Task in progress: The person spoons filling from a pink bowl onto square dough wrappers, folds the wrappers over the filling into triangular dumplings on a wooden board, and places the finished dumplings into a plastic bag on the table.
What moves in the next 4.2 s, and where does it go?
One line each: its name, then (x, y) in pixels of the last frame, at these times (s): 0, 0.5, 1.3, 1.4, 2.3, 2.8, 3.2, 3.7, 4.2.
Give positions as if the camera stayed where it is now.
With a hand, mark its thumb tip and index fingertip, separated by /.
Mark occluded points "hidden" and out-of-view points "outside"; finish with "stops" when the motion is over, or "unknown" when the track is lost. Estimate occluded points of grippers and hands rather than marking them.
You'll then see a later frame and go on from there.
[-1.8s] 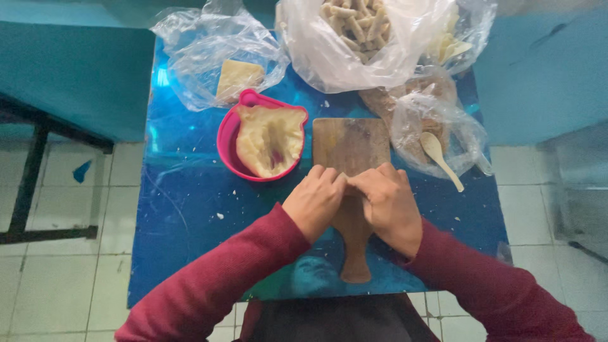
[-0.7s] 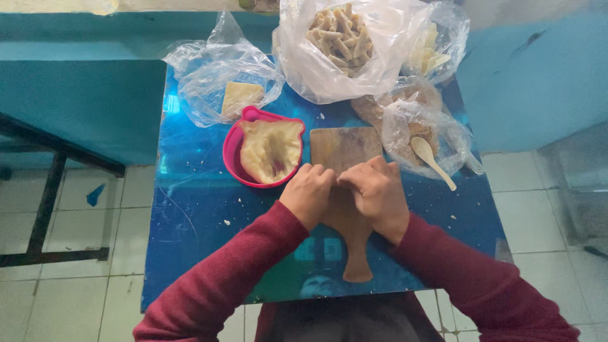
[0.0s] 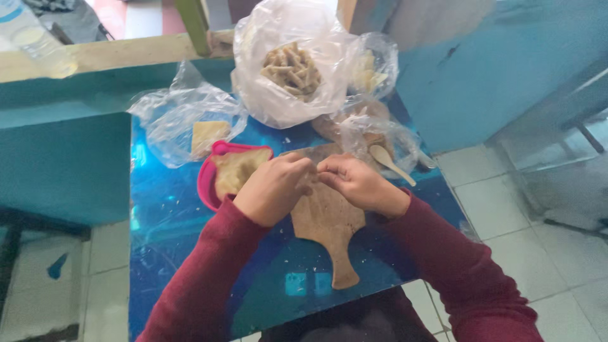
small rolled dough wrapper: (314, 175) (340, 139) (270, 113) (238, 106) (257, 117) (296, 151) stops
left hand: (308, 184)/(307, 174) (286, 153)/(276, 123) (267, 118)/(266, 103) (233, 109)/(233, 102) (260, 127)/(258, 112) (291, 158)/(298, 145) (290, 156)/(297, 143) (292, 158)/(298, 144) (289, 158)/(298, 149)
right hand: (320, 178)/(316, 177) (349, 145)/(353, 137) (294, 166)/(294, 137) (278, 191)/(269, 175) (266, 210)/(260, 205) (337, 162)/(305, 150) (350, 150)/(303, 150) (350, 167)/(310, 156) (346, 163)/(303, 148)

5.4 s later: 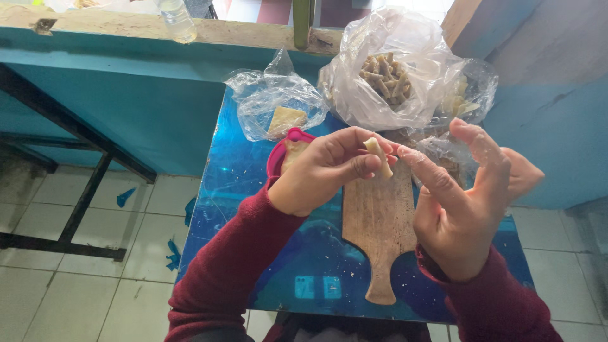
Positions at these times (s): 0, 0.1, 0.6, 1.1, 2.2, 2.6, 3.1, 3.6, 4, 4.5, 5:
small stack of square dough wrappers: (286, 121) (286, 121) (286, 121) (286, 121) (260, 113) (264, 112) (266, 99) (364, 197) (371, 204) stops
left hand: (374, 160)/(388, 152) (376, 163)/(390, 153) (370, 160)/(384, 145) (366, 155)/(379, 138) (268, 113)/(247, 107) (269, 115)/(258, 108) (271, 97)/(262, 88) (358, 200)/(375, 182) (361, 212)/(378, 196) (357, 211)/(369, 194) (363, 211)/(367, 187)
right hand: (439, 184)/(404, 157) (435, 184)/(400, 157) (423, 187)/(390, 151) (416, 192)/(385, 155) outside (492, 282)/(523, 270) (504, 224)/(558, 181) (378, 201)/(378, 182) (385, 218)/(382, 207) (376, 224)/(375, 206) (382, 209)/(379, 201)

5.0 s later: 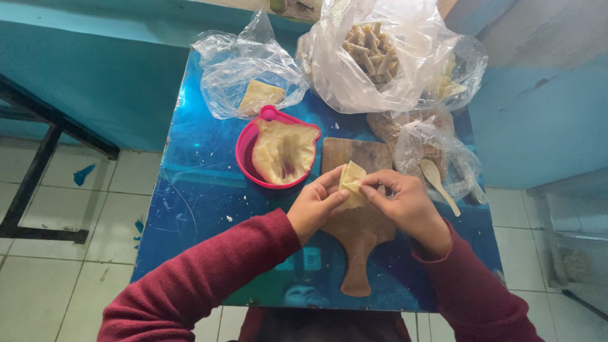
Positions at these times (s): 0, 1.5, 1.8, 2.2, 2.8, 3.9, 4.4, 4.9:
small stack of square dough wrappers: (351, 185) (322, 159) (330, 164) (351, 181) (337, 189) (345, 189) (342, 209) (345, 201)
left hand: (346, 194)/(350, 168) (319, 172)/(305, 138) (325, 176)/(313, 142) (341, 198)/(342, 156) (327, 190)/(325, 165) (341, 202)/(327, 156) (327, 202)/(344, 189) (351, 199)/(337, 192)
right hand: (366, 192)/(363, 183) (349, 188)/(355, 149) (372, 169)/(374, 147) (362, 182)/(366, 164) (368, 164)/(372, 162) (361, 191)/(361, 186) (403, 162)/(400, 154) (359, 213)/(355, 201)

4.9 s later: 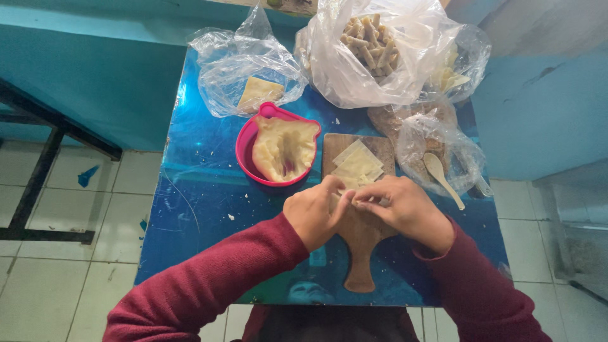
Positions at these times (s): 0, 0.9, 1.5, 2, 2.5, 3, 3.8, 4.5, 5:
small stack of square dough wrappers: (346, 197) (355, 192) (359, 181) (357, 176) (358, 175) (359, 175) (361, 171) (358, 174) (355, 176)
left hand: (352, 195)/(338, 188) (345, 192)/(336, 191) (335, 181)/(338, 172) (343, 175)/(333, 172) (344, 176)/(333, 172) (345, 174)/(335, 170) (352, 176)/(344, 169) (342, 189)/(342, 146) (338, 192)/(342, 152)
right hand: (360, 209)/(357, 197) (373, 195)/(381, 183) (375, 187)/(381, 184) (370, 167)/(376, 164) (368, 161)/(374, 158) (368, 157)/(374, 157) (380, 156)/(380, 144) (364, 197)/(370, 177) (393, 167)/(389, 161)

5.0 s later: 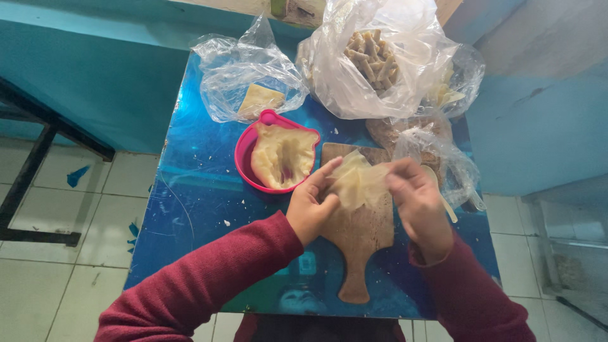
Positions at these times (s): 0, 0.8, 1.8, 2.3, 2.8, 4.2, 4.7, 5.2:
small stack of square dough wrappers: (351, 185) (335, 211) (340, 211) (358, 193) (358, 196) (341, 202) (356, 203) (351, 204)
left hand: (334, 200)/(340, 161) (346, 202)/(350, 189) (339, 187)/(341, 168) (344, 198)/(337, 160) (342, 194)/(338, 158) (341, 191)/(347, 187) (344, 206)/(343, 184) (345, 200)/(331, 176)
right hand: (389, 177)/(385, 172) (365, 203)/(359, 181) (354, 201)/(351, 184) (371, 188)/(368, 180) (364, 194)/(360, 188) (356, 232)/(350, 213) (365, 201)/(364, 171) (356, 194)/(361, 162)

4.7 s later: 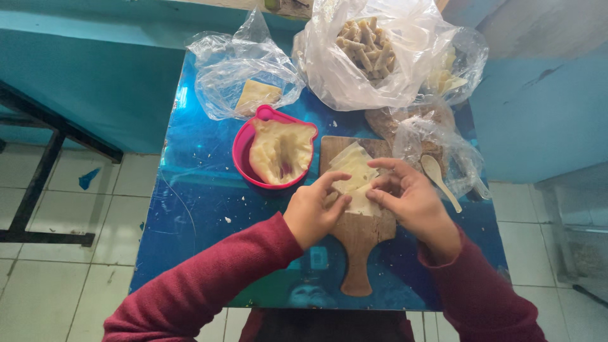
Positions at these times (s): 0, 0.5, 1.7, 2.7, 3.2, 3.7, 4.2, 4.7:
small stack of square dough wrappers: (359, 197) (354, 198) (358, 205) (373, 198) stops
left hand: (347, 200)/(346, 178) (347, 194)/(333, 170) (345, 207)/(348, 182) outside unknown
right hand: (368, 194)/(366, 164) (359, 187)/(363, 155) (362, 196)/(368, 192) (307, 204)/(298, 174) (317, 204)/(316, 192) (377, 189)/(373, 175) (394, 222)/(368, 198) (409, 216)/(370, 196)

